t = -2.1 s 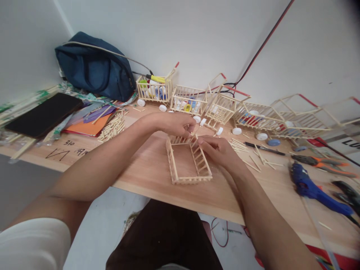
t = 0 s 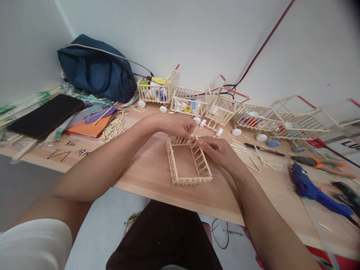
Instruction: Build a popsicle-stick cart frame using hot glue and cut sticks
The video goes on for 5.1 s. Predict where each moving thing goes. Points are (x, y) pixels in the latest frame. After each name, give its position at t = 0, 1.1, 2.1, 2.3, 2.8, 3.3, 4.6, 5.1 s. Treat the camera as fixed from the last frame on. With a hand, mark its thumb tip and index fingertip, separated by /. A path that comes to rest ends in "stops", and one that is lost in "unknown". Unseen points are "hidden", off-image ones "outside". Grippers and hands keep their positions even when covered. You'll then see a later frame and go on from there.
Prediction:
rectangular wooden stick cart frame: (188, 160) (188, 160) (188, 160) (188, 160) (188, 160) (188, 159) (183, 150) (202, 136)
left hand: (189, 138)/(188, 137) (189, 138)/(188, 137) (189, 138)/(189, 137) (190, 139)/(188, 137) (189, 139)/(188, 136) (190, 138)/(188, 137) (193, 127)/(192, 126) (205, 101)/(198, 99)
right hand: (198, 141)/(196, 153) (198, 141)/(201, 155) (198, 141)/(199, 154) (198, 141)/(200, 154) (198, 141)/(202, 154) (198, 141)/(204, 154) (207, 133)/(195, 137) (206, 134)/(192, 134)

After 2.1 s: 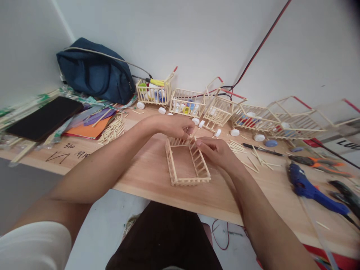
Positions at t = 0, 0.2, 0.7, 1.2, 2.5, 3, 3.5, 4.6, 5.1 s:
rectangular wooden stick cart frame: (187, 160) (187, 160) (187, 161) (187, 160) (183, 151) (203, 135) (206, 136) (178, 154) (178, 154)
left hand: (187, 139)/(188, 138) (189, 140)/(187, 138) (188, 140)/(186, 137) (189, 139)/(187, 138) (191, 128)/(191, 127) (202, 103)/(196, 101) (203, 105)/(194, 103) (192, 129)/(190, 132) (161, 132)/(168, 127)
right hand: (196, 142)/(198, 155) (197, 142)/(199, 155) (197, 141)/(201, 154) (197, 141)/(203, 155) (206, 134)/(194, 138) (204, 135)/(190, 136) (206, 135)/(193, 135) (203, 134)/(194, 131) (198, 138)/(191, 135)

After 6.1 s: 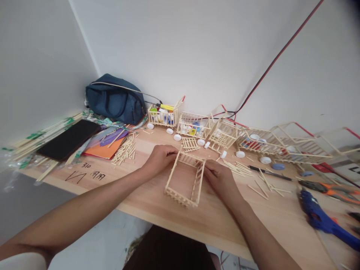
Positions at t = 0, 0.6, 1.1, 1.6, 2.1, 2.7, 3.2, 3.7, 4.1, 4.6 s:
rectangular wooden stick cart frame: (186, 178) (184, 170) stops
left hand: (177, 156)/(182, 158) (186, 148)/(187, 152) (186, 148)/(185, 153) (186, 151)/(185, 154) (181, 148)/(184, 147) (179, 133)/(179, 131) (238, 199)/(250, 173) (236, 217)/(243, 221) (221, 212)/(226, 212) (201, 228)/(208, 218)
right hand: (202, 166)/(198, 171) (207, 166)/(203, 169) (207, 163)/(204, 164) (206, 165)/(202, 166) (231, 152)/(223, 148) (288, 146)/(280, 155) (334, 167)/(308, 185) outside/(338, 228) (312, 216)/(280, 219) (229, 212)/(223, 194)

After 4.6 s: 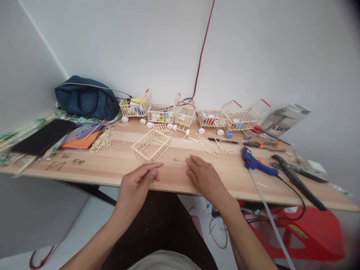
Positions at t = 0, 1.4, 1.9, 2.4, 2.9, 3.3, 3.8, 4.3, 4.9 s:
left hand: (156, 170)/(163, 166) (149, 182)/(154, 181) (150, 182)/(156, 182) (150, 182)/(155, 178) stops
right hand: (189, 170)/(186, 160) (192, 163)/(187, 163) (191, 162)/(189, 166) (195, 162)/(193, 162) (190, 163)/(189, 166) (192, 157)/(191, 161) (191, 150)/(189, 152) (183, 158)/(183, 162) (193, 168)/(194, 171)

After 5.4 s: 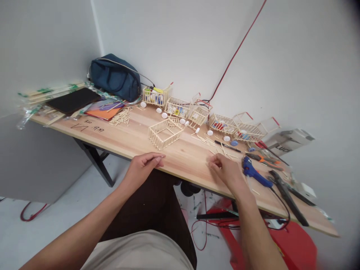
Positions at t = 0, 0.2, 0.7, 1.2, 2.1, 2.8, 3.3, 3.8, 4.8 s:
left hand: (162, 158)/(165, 157) (162, 159)/(165, 157) (192, 162)/(191, 161) (185, 157)/(181, 156) (97, 123)/(93, 124) (124, 102)/(122, 102) (117, 99)/(123, 98) (118, 111)/(125, 107) (156, 137)/(161, 131)
right hand: (212, 164)/(213, 164) (209, 166)/(209, 168) (197, 162)/(198, 164) (196, 167)/(193, 158) (233, 152)/(231, 152) (223, 126)/(223, 134) (217, 127)/(211, 118) (200, 131)/(197, 135) (192, 135)/(190, 141)

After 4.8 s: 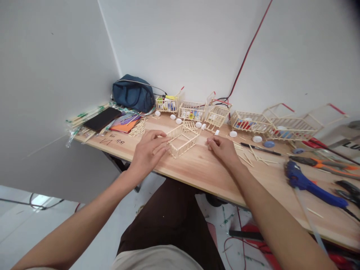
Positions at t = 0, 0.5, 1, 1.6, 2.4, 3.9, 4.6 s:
rectangular wooden stick cart frame: (181, 140) (181, 140) (181, 140) (181, 140) (181, 140) (183, 137) (180, 131)
left hand: (168, 146)/(173, 140) (177, 151)/(181, 147) (180, 150)/(181, 148) (180, 151)/(181, 146) (119, 136)/(117, 126) (177, 153)/(167, 121) (171, 138)/(160, 112)
right hand: (210, 139)/(209, 146) (208, 142)/(209, 149) (208, 142)/(209, 149) (208, 142)/(210, 150) (207, 142)/(209, 149) (204, 144)/(199, 137) (205, 141)/(201, 135)

